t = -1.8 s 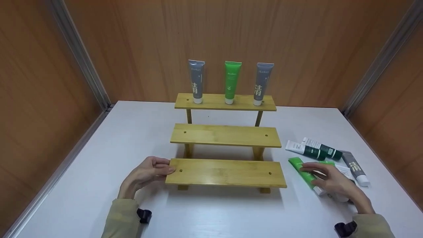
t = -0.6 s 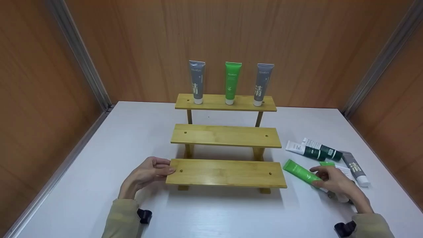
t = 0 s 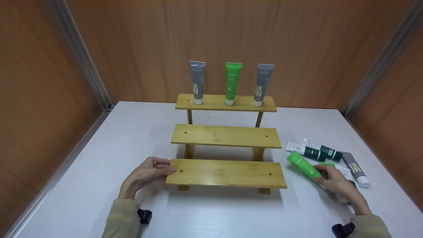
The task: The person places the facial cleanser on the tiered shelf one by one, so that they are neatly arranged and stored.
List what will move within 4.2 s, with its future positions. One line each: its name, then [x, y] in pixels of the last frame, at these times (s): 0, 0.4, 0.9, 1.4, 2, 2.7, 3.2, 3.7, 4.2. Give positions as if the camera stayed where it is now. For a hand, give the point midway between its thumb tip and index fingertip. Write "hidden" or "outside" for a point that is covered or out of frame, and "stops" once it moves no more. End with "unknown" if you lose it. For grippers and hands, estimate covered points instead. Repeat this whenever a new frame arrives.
bright green cleanser tube: [307, 169] [307, 162] [306, 154] [304, 148] [292, 136] [280, 123] [273, 113] [261, 107] [248, 104]
right hand: [310, 173] [310, 168] [306, 162] [301, 155] [288, 143] [274, 131] [266, 122] [254, 116] [242, 113]

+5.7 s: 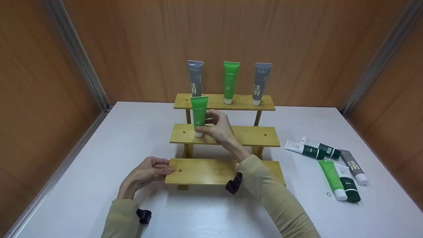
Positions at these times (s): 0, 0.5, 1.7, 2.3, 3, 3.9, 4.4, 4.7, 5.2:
right hand: [194, 122] [190, 121] [226, 128] [276, 142] [304, 153] [305, 154] [300, 152] [303, 153] [297, 154]

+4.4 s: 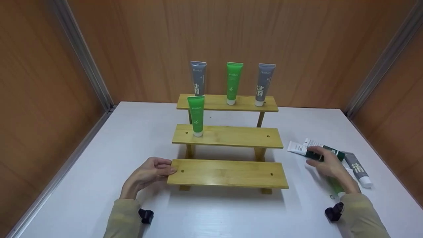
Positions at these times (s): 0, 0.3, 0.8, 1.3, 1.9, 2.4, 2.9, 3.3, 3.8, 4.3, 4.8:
white and dark green cleanser tube: [305, 151] [306, 151] [300, 155] [297, 161] [301, 166] [301, 166] [302, 164] [304, 157] [305, 150] [305, 144] [301, 139]
right hand: [304, 154] [306, 154] [300, 156] [299, 159] [303, 165] [301, 167] [304, 166] [304, 160] [303, 151] [302, 143] [297, 140]

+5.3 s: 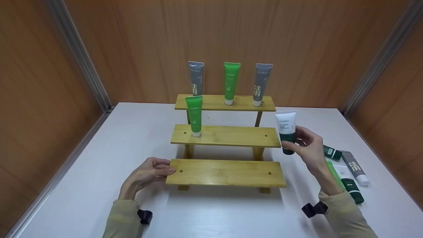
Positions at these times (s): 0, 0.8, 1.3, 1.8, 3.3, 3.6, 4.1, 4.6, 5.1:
white and dark green cleanser tube: [287, 132] [270, 125] [260, 123] [258, 122] [260, 123] [260, 123] [254, 122] [242, 120] [234, 119]
right hand: [283, 133] [266, 128] [257, 126] [254, 125] [256, 126] [256, 126] [251, 124] [238, 122] [229, 122]

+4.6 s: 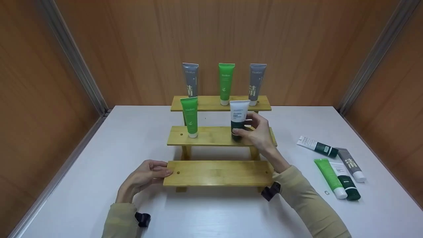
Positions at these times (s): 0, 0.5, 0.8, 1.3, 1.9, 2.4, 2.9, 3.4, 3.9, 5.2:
white and dark green cleanser tube: [238, 120] [230, 119] stops
bright green cleanser tube: [330, 178] [330, 178] [330, 178] [330, 178] [330, 178] [330, 178] [330, 178] [324, 177] [318, 181] [306, 161]
right hand: [234, 123] [225, 123] [223, 122] [223, 122] [252, 137] [307, 158] [322, 175] [317, 177] [311, 180] [301, 159]

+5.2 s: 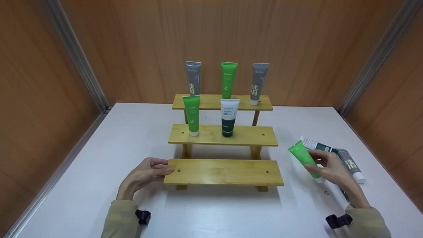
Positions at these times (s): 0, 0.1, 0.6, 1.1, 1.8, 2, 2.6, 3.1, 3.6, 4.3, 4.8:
bright green cleanser tube: [307, 161] [306, 159] [299, 148] [290, 133] [278, 121] [273, 119] [263, 116] [260, 117] stops
right hand: [302, 159] [301, 158] [293, 146] [284, 133] [272, 119] [267, 116] [257, 115] [254, 116] [253, 115] [253, 115] [279, 131]

